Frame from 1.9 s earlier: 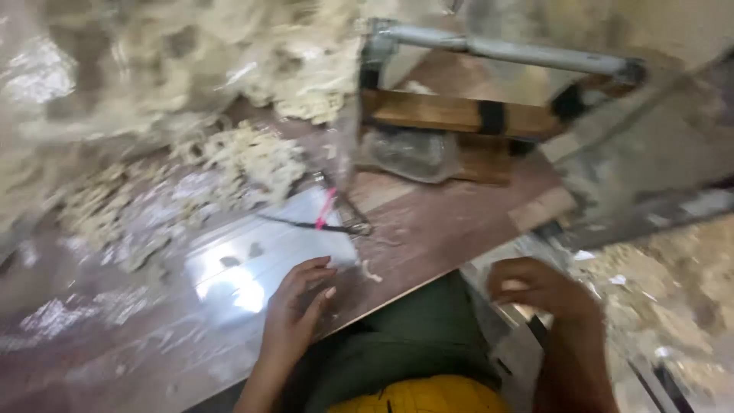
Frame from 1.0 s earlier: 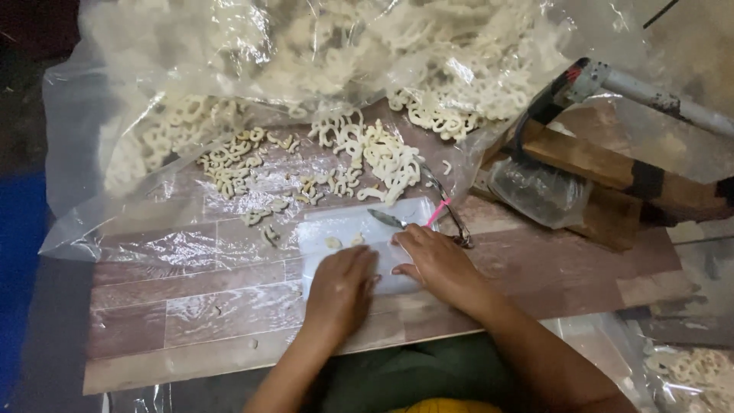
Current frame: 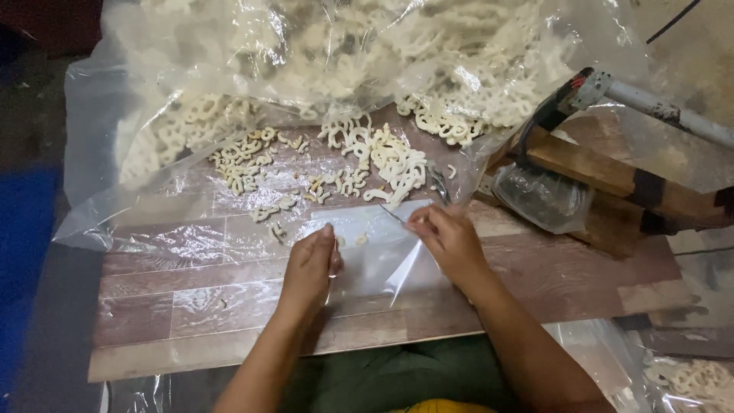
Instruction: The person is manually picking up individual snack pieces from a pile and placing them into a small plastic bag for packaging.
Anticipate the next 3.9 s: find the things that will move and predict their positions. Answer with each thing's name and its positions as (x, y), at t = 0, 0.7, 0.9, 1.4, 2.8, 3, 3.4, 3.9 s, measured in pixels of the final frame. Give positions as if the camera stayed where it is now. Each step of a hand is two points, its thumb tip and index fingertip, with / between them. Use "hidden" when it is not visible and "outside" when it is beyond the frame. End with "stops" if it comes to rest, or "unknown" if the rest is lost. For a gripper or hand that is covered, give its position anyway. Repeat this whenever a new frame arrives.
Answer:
metal tongs with pink band: (427, 206) (427, 206) (433, 220) (457, 198) (406, 184) (408, 171) (435, 172) (458, 157)
small clear plastic bag: (378, 255) (367, 274) (330, 262) (311, 240) (320, 207) stops
white lattice cracker: (399, 166) (399, 166) (399, 166) (399, 166) (326, 193) (324, 200) stops
left hand: (325, 222)/(335, 264) (341, 270)/(360, 250) (301, 246)/(304, 232) (275, 225)/(281, 212) (293, 187)/(295, 165) (281, 192)/(286, 171) (280, 195)/(284, 172) (286, 197)/(291, 173)
right hand: (411, 226)/(416, 231) (416, 254)/(429, 190) (416, 238)/(447, 180) (442, 222)/(466, 181) (405, 204)/(419, 166) (402, 189)/(415, 160) (409, 192)/(431, 155) (430, 171)/(470, 154)

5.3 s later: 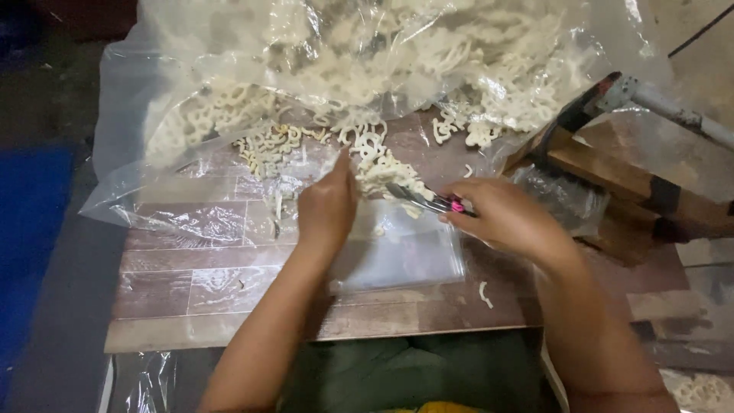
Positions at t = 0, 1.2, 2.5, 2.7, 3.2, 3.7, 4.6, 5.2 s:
metal tongs with pink band: (442, 204) (430, 220) (429, 193) (413, 192) (464, 141) (455, 193) (504, 245) (504, 245)
small clear plastic bag: (358, 206) (368, 206) (303, 161) (320, 183) (345, 215) (362, 216) (459, 228) (469, 242)
cream lattice cracker: hidden (398, 174) (379, 173) (366, 171) (394, 102) (381, 189) (477, 213) (493, 224)
left hand: (351, 174)/(351, 148) (356, 177)/(362, 159) (305, 171)/(278, 136) (293, 175)/(282, 164) (350, 230)/(340, 170) (358, 237)/(355, 175) (450, 261)/(446, 191) (463, 249)/(450, 208)
right hand: (447, 216)/(441, 200) (444, 245)/(433, 216) (425, 213)/(432, 192) (413, 207)/(418, 185) (477, 163)/(475, 129) (482, 217)/(453, 164) (477, 224)/(481, 196) (530, 217)/(498, 210)

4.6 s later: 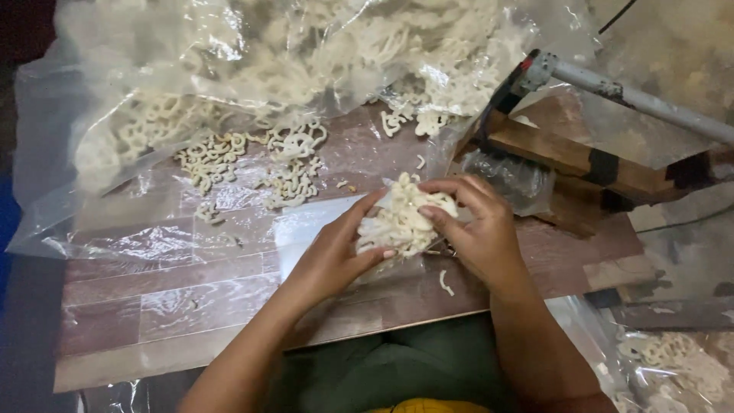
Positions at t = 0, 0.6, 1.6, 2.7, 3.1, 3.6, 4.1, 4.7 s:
small clear plastic bag: (401, 220) (415, 234) (473, 237) (532, 224) (575, 187) (554, 205) (545, 204) (551, 223)
cream lattice cracker: (413, 204) (431, 213) (491, 226) (551, 211) (596, 160) (574, 191) (563, 196) (569, 208)
left hand: (395, 255)/(386, 185) (410, 241)/(396, 200) (473, 196)/(487, 192) (514, 198)/(535, 172) (566, 123)/(568, 123) (585, 181)/(578, 171) (559, 168)/(564, 163) (526, 181)/(547, 178)
right hand: (418, 215)/(419, 186) (465, 203)/(440, 198) (511, 215)/(515, 193) (587, 205)/(585, 194) (667, 164)/(654, 164) (614, 182)/(607, 178) (599, 190)/(597, 180) (612, 199)/(603, 177)

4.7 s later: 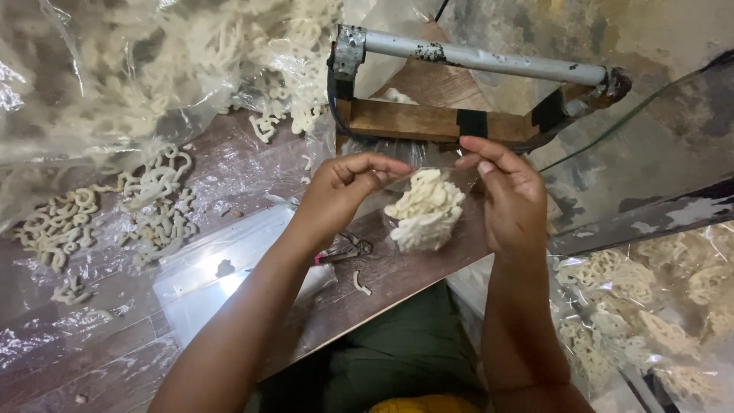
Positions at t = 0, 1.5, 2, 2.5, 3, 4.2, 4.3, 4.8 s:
small clear plastic bag: (425, 208) (439, 144) (429, 164) (418, 213) (442, 223) (717, 276) (717, 276) hidden
cream lattice cracker: (428, 193) (442, 112) (435, 140) (446, 177) (457, 210) hidden hidden hidden
left hand: (383, 173)/(404, 164) (398, 68)/(397, 67) (385, 111)/(383, 110) (405, 195)/(399, 189) (431, 222)/(408, 157) (488, 286)/(490, 263) (487, 285)/(490, 264) (462, 293)/(463, 274)
right hand: (480, 165)/(468, 143) (520, 80)/(518, 86) (520, 113)/(527, 112) (448, 198)/(452, 187) (455, 256)/(489, 203) (666, 263)/(705, 267) (673, 264)/(711, 262) (620, 256)/(641, 244)

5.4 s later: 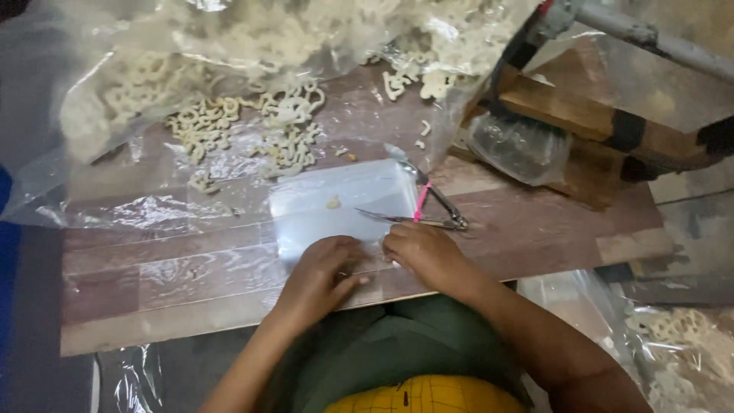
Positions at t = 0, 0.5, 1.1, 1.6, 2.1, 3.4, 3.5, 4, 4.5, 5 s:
metal tongs with pink band: (421, 203) (421, 203) (421, 203) (421, 203) (421, 203) (117, 63) (125, 63) (316, 122) (404, 148) (426, 161)
small clear plastic bag: (344, 212) (344, 213) (356, 213) (347, 218) (351, 224) (206, 219) (210, 221) (230, 221) (266, 214) (296, 213)
left hand: (364, 278)/(366, 259) (368, 290)/(369, 250) (300, 199)/(312, 209) (279, 188)/(300, 226) (377, 253)/(383, 217) (231, 267)/(230, 256) (230, 269)/(231, 253) (227, 255)/(230, 234) (241, 204)/(239, 176) (276, 192)/(271, 166)
right hand: (387, 260)/(392, 255) (390, 251)/(387, 249) (410, 175)/(405, 182) (394, 176)/(396, 174) (385, 216)/(394, 197) (141, 83)/(104, 29) (167, 72)/(118, 36) (308, 151)/(299, 98) (418, 181)/(411, 128) (437, 180)/(433, 155)

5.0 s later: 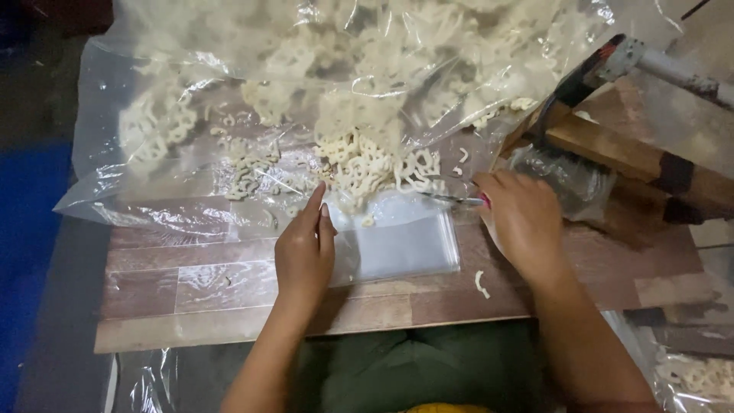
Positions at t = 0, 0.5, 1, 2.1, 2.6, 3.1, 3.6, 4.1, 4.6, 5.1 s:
metal tongs with pink band: (468, 193) (469, 208) (435, 182) (407, 230) (432, 209) (409, 175) (395, 172) (441, 211) (447, 192) (428, 162)
small clear plastic bag: (342, 235) (332, 224) (321, 227) (360, 228) (335, 211) (301, 210) (313, 210) (356, 222) (302, 200) (312, 203)
left hand: (325, 213)/(323, 188) (316, 209)/(312, 183) (303, 205)/(297, 178) (357, 214)/(352, 183) (310, 193)/(311, 166) (272, 198)/(272, 168) (279, 198)/(280, 171) (342, 204)/(347, 177) (266, 184)/(275, 153) (280, 181)/(289, 156)
right hand: (480, 213)/(477, 188) (476, 235)/(483, 185) (434, 204)/(436, 174) (409, 256)/(406, 228) (422, 242)/(429, 198) (412, 190)/(418, 193) (402, 180)/(408, 181) (458, 232)/(456, 212) (452, 210)/(460, 175) (438, 185)/(436, 161)

